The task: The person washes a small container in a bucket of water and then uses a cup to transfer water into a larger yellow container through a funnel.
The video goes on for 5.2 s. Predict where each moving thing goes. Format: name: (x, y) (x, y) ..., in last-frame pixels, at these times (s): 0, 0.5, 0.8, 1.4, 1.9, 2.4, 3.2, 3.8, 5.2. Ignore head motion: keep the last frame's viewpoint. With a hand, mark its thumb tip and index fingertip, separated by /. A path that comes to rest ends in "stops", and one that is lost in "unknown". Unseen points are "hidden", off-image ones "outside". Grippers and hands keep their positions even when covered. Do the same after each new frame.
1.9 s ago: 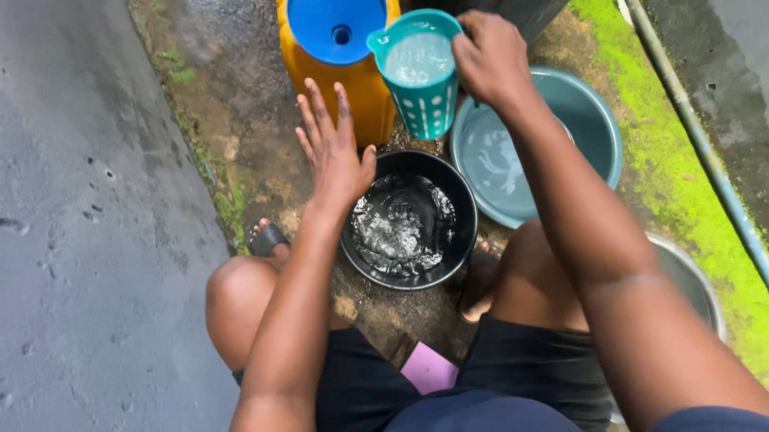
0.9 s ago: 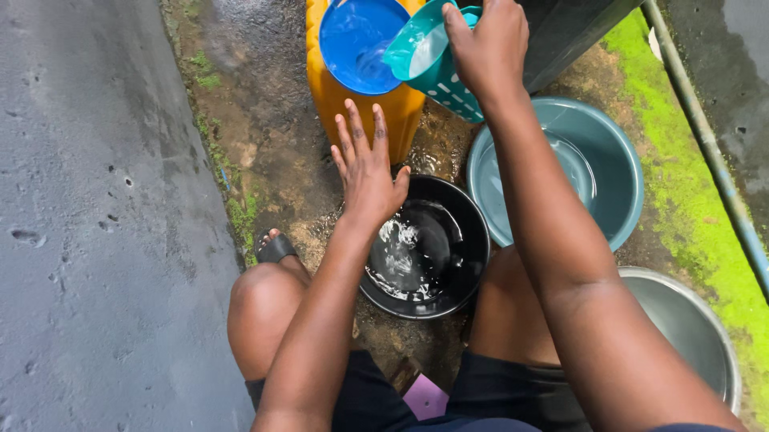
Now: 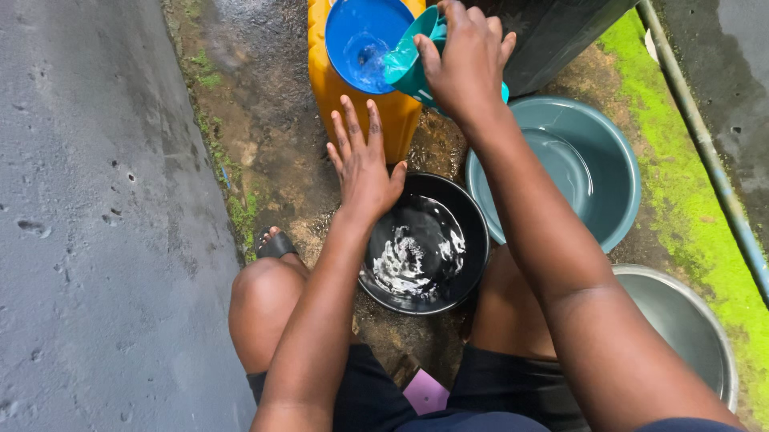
teal plastic cup with white pattern: (433, 62) (435, 60) (451, 62) (436, 55) (447, 49) (462, 45) (467, 21) (463, 13) (417, 226)
left hand: (404, 165)/(368, 99) (401, 168)/(368, 93) (388, 155)/(358, 79) (388, 143)/(356, 75) (391, 143)/(348, 78) (393, 149)/(357, 81) (395, 148)/(359, 79) (394, 150)/(359, 80) (370, 163)/(331, 97)
right hand: (420, 39)/(442, 9) (414, 40)/(436, 7) (412, 45)/(431, 7) (417, 36)/(439, 5) (416, 34)/(438, 1) (409, 42)/(425, 8) (405, 45)/(411, 8) (403, 52)/(399, 5) (414, 267)/(398, 258)

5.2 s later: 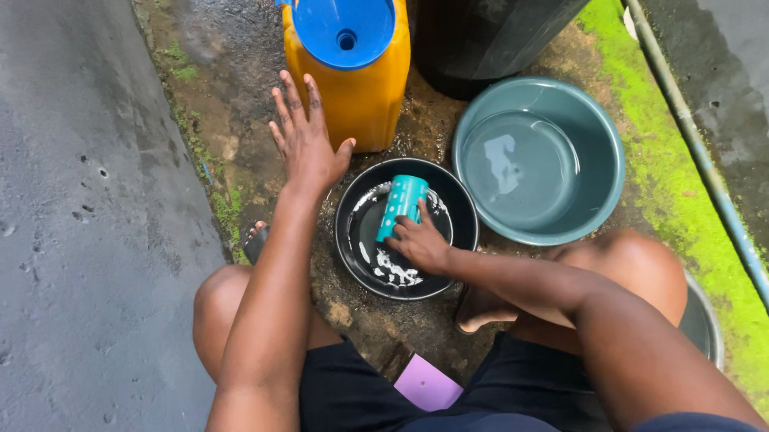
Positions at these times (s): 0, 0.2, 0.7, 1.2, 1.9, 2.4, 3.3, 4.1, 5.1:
teal plastic cup with white pattern: (402, 208) (401, 209) (401, 215) (401, 253) (443, 156) (437, 25) (417, 10) (424, 7) (429, 1)
left hand: (350, 143)/(305, 74) (352, 144)/(309, 74) (352, 147)/(307, 75) (352, 142)/(306, 73) (354, 145)/(308, 75) (376, 137)/(338, 63) (375, 143)/(344, 66) stops
right hand: (401, 249)/(385, 240) (404, 246)/(389, 241) (402, 250)/(384, 247) (412, 241)/(402, 227) (475, 144)/(461, 124) (464, 8)/outside (413, 7)/outside (400, 5)/outside (397, 6)/outside

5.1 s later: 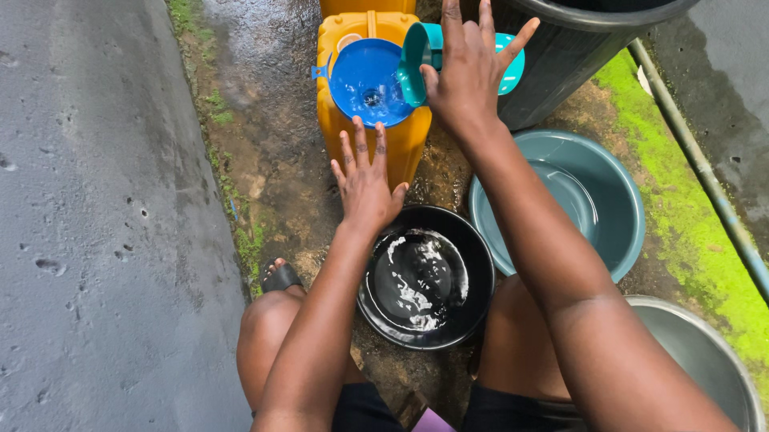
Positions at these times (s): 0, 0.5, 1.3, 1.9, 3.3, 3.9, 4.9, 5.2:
teal plastic cup with white pattern: (457, 65) (459, 63) (452, 41) (453, 44) (423, 238) (423, 240) (454, 250) (463, 156)
left hand: (403, 188)/(378, 120) (403, 187)/(379, 120) (405, 187)/(380, 119) (405, 185)/(379, 118) (389, 179)/(358, 118) stops
right hand: (426, 67)/outside (420, 67)/outside (415, 75)/outside (428, 74)/(441, 6) (421, 268)/(402, 252) (423, 271)/(402, 259) (476, 237)/(459, 222) (505, 150)/(488, 130)

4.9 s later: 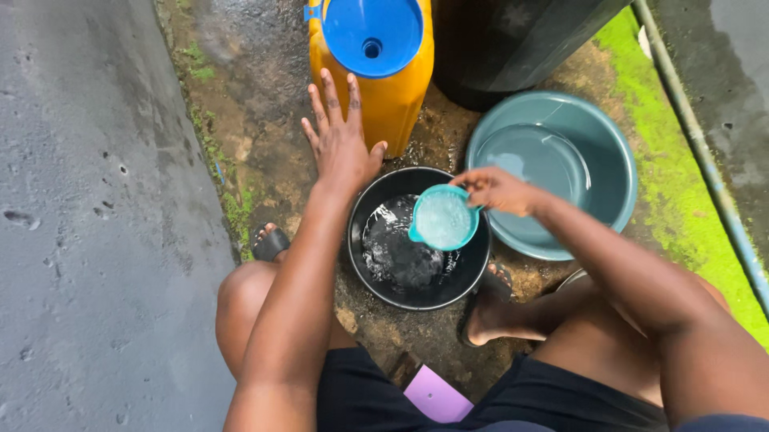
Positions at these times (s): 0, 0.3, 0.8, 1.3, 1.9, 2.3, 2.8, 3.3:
teal plastic cup with white pattern: (443, 218) (457, 119) (455, 26) (444, 19) (443, 17) (444, 16) (452, 16) (455, 12)
left hand: (382, 146)/(350, 72) (381, 148)/(350, 73) (393, 145)/(364, 67) (395, 148)/(366, 71) stops
right hand: (466, 206)/(450, 191) (501, 112)/(484, 92) (483, 24)/outside (459, 27)/outside (454, 30)/outside (445, 27)/outside (436, 27)/outside (432, 27)/outside

